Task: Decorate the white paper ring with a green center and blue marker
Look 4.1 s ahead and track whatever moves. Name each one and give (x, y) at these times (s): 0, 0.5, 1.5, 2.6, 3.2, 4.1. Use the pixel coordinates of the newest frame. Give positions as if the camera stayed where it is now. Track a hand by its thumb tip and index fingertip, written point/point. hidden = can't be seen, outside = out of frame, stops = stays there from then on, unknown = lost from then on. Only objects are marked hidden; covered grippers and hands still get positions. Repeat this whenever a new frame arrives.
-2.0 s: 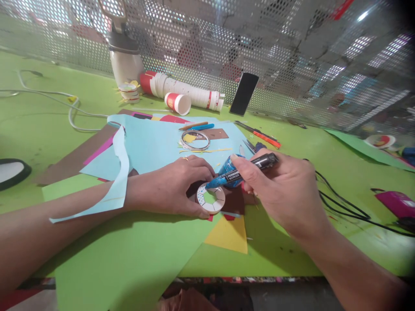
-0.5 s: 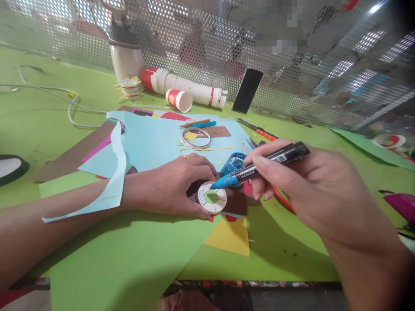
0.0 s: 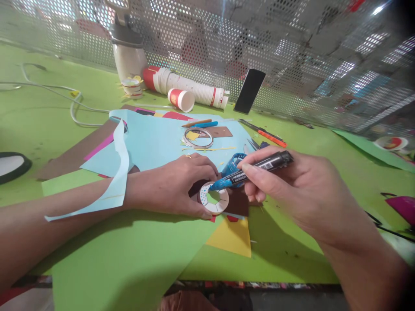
black marker with blue paint-covered tip: (250, 172) (248, 171) (246, 171) (275, 164) (248, 174) (246, 174)
right hand: (242, 168)/(242, 178) (242, 167)/(242, 178) (232, 168)/(241, 179) (264, 150)/(266, 172) (238, 170)/(243, 186) (237, 171)/(245, 189)

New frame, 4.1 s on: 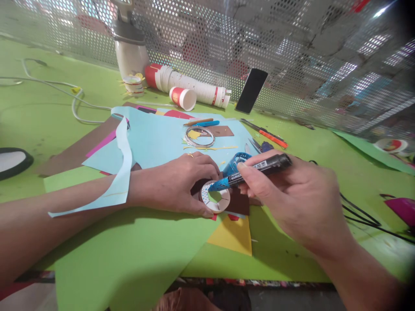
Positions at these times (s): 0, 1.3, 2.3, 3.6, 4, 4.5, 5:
black marker with blue paint-covered tip: (249, 174) (311, 160) (320, 133) (258, 151) (333, 130) (316, 133) (270, 163)
left hand: (216, 219)/(217, 189) (213, 217)/(219, 189) (216, 216)/(226, 186) (214, 214)/(228, 189) (215, 216)/(224, 189) (213, 214)/(223, 189) (213, 218)/(217, 190)
right hand: (239, 170)/(247, 188) (295, 143)/(297, 169) (319, 115)/(315, 131) (252, 154)/(248, 159) (354, 106)/(336, 127) (350, 100)/(330, 131) (268, 147)/(265, 164)

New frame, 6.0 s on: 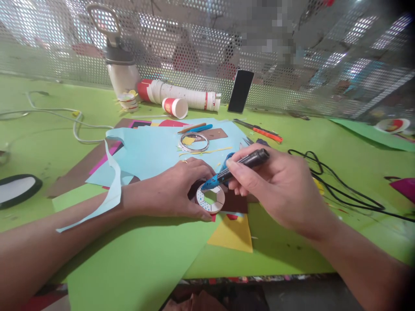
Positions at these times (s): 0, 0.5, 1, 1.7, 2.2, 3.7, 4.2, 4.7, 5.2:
black marker with blue paint-covered tip: (234, 170) (233, 170) (232, 172) (250, 166) (236, 171) (246, 168) (240, 171) (237, 172) (236, 172)
left hand: (214, 215)/(213, 191) (215, 218)/(211, 191) (216, 219)/(214, 190) (214, 218)/(213, 190) (215, 218)/(213, 190) (213, 219)/(216, 185) (213, 219)/(213, 188) (213, 220)/(218, 184) (213, 219)/(217, 184)
right hand: (228, 165)/(231, 173) (227, 166)/(231, 174) (225, 169)/(229, 176) (239, 156)/(246, 171) (228, 166)/(235, 176) (234, 161)/(251, 177) (229, 166)/(247, 181) (225, 168)/(243, 181) (224, 167)/(238, 179)

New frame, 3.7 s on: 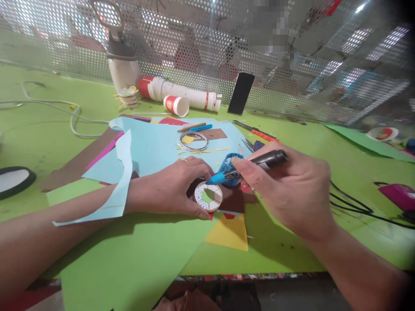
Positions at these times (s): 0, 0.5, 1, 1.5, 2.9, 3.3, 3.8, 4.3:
black marker with blue paint-covered tip: (246, 168) (239, 171) (237, 172) (235, 172) (240, 170) stops
right hand: (234, 161)/(250, 177) (228, 166)/(246, 181) (225, 167)/(241, 181) (224, 167)/(237, 179) (226, 164)/(244, 179) stops

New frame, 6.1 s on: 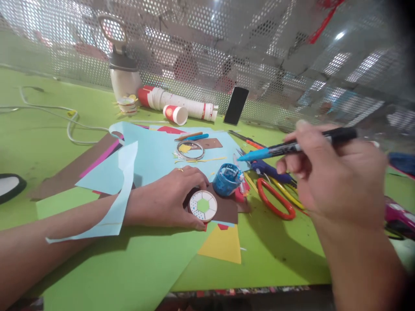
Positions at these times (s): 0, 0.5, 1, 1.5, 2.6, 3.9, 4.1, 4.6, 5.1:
black marker with blue paint-covered tip: (295, 146) (244, 165) (249, 160) (290, 156) (230, 180) (227, 182) (227, 182) (238, 178) (230, 181)
left hand: (202, 228)/(207, 193) (201, 224)/(214, 194) (204, 225)/(215, 197) (204, 222)/(214, 198) (207, 223)/(213, 198) (204, 226)/(211, 196) (205, 226)/(202, 201) (205, 226)/(210, 199) (205, 228)/(207, 201)
right hand: (296, 124)/(290, 141) (232, 164)/(233, 170) (240, 156)/(244, 172) (306, 126)/(278, 154) (223, 174)/(224, 186) (217, 177)/(228, 194) (216, 175)/(229, 194) (230, 169)/(238, 186) (220, 175)/(229, 191)

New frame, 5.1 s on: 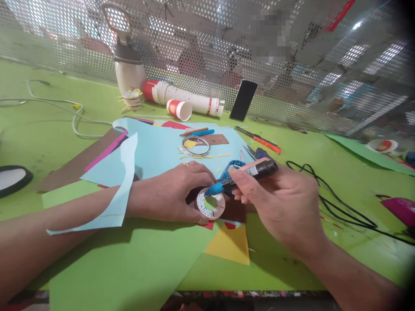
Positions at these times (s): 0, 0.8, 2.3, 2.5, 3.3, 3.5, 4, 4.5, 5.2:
black marker with blue paint-covered tip: (240, 179) (237, 179) (244, 179) (242, 180) (239, 181) (238, 182) (239, 182) (252, 179) (242, 184)
right hand: (229, 172)/(239, 188) (228, 174)/(237, 191) (236, 171)/(237, 186) (234, 171)/(237, 188) (231, 178)/(237, 192) (226, 178)/(235, 187) (227, 174)/(243, 193) (243, 165)/(250, 189) (231, 176)/(234, 188)

